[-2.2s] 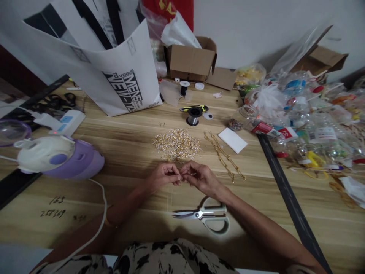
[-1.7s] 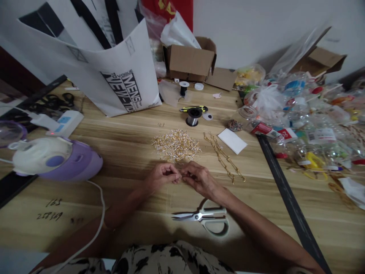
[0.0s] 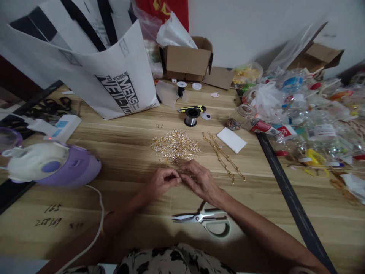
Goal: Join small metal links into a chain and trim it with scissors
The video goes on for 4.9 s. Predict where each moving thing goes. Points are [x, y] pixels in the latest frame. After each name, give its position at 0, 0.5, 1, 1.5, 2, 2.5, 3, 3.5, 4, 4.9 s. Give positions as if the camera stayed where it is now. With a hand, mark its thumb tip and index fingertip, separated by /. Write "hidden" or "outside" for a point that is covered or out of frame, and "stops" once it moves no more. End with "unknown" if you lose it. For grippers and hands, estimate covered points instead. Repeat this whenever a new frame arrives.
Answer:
left hand: [181, 180]/[179, 183] [181, 178]/[178, 180] [182, 178]/[179, 180] [183, 180]/[179, 184] [180, 178]/[178, 181] [180, 176]/[179, 179] [181, 177]/[178, 179] [181, 176]/[178, 177] stops
right hand: [184, 176]/[180, 173] [183, 177]/[179, 176] [183, 177]/[181, 179] [183, 179]/[179, 177] [182, 179]/[180, 179] [182, 181]/[179, 180] [183, 182]/[178, 181] [184, 176]/[182, 178] stops

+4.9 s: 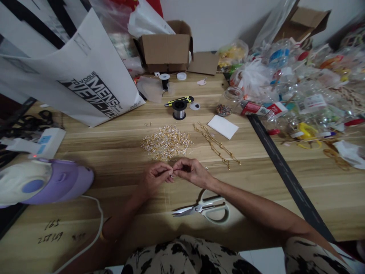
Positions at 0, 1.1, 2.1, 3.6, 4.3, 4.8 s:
left hand: [175, 172]/[172, 172] [174, 171]/[172, 171] [169, 166]/[167, 169] [173, 174]/[168, 172] [173, 178]/[169, 173] [173, 177]/[169, 174]
right hand: [174, 173]/[175, 174] [173, 172]/[175, 175] [177, 173]/[177, 176] [174, 182]/[170, 180] [174, 179]/[173, 178] [175, 179]/[172, 177]

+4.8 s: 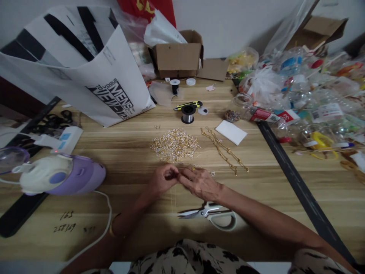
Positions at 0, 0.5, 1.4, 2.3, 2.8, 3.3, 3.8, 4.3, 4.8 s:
left hand: [181, 178]/[177, 175] [182, 178]/[177, 177] [181, 173]/[178, 174] [183, 176]/[178, 171] [180, 173]/[179, 175] [179, 176]/[183, 177] [180, 177]/[184, 180] [179, 173]/[180, 176] [179, 174]/[179, 174]
right hand: [183, 181]/[179, 178] [184, 180]/[179, 178] [182, 175]/[180, 177] stops

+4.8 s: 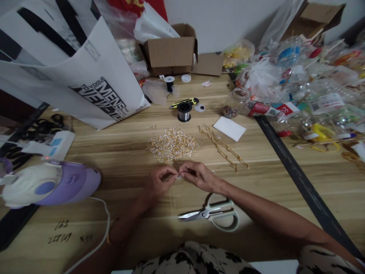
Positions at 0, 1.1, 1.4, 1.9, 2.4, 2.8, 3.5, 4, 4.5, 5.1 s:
left hand: [177, 176]/[177, 176] [179, 176]/[180, 176] [180, 177]/[180, 177] [179, 175]/[178, 178] [176, 172]/[175, 174] [174, 171]/[173, 175] [174, 169]/[170, 173] [174, 170]/[172, 173] [174, 171]/[172, 175] [174, 173]/[176, 177]
right hand: [181, 175]/[181, 178] [180, 174]/[183, 177] [180, 175]/[182, 177] [180, 174]/[182, 177] [180, 174]/[181, 177] [180, 177]/[181, 179] [183, 174]/[182, 176] [176, 183]/[180, 176] [179, 177]/[178, 180] [181, 179]/[180, 183]

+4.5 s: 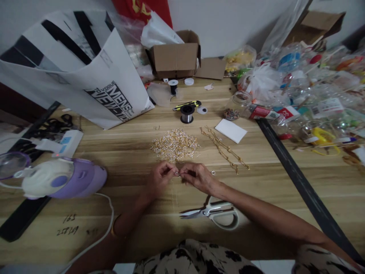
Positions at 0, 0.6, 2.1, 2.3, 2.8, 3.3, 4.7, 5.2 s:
left hand: [176, 169]/[175, 173] [177, 172]/[178, 175] [182, 174]/[181, 174] [182, 175]/[180, 170] [181, 174]/[181, 171] [181, 174]/[182, 176] [181, 176]/[180, 177] [182, 176]/[178, 178]

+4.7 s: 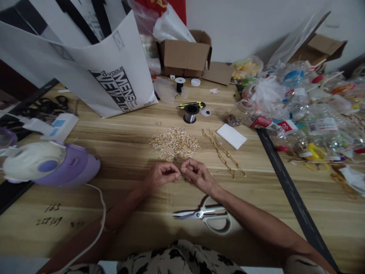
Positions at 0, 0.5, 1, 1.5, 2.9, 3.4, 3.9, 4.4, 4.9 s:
small metal link chain with clear thread: [181, 177] [180, 177] [181, 176] [180, 175] [182, 182] [181, 182] [182, 182] [190, 179] [193, 178]
right hand: [181, 168]/[184, 173] [181, 173]/[181, 178] [183, 170]/[183, 174] [180, 171]/[180, 172] [181, 176]/[183, 182] [179, 176]/[181, 181] [180, 175]/[183, 182] [210, 196]/[206, 189] [220, 225]/[197, 207]

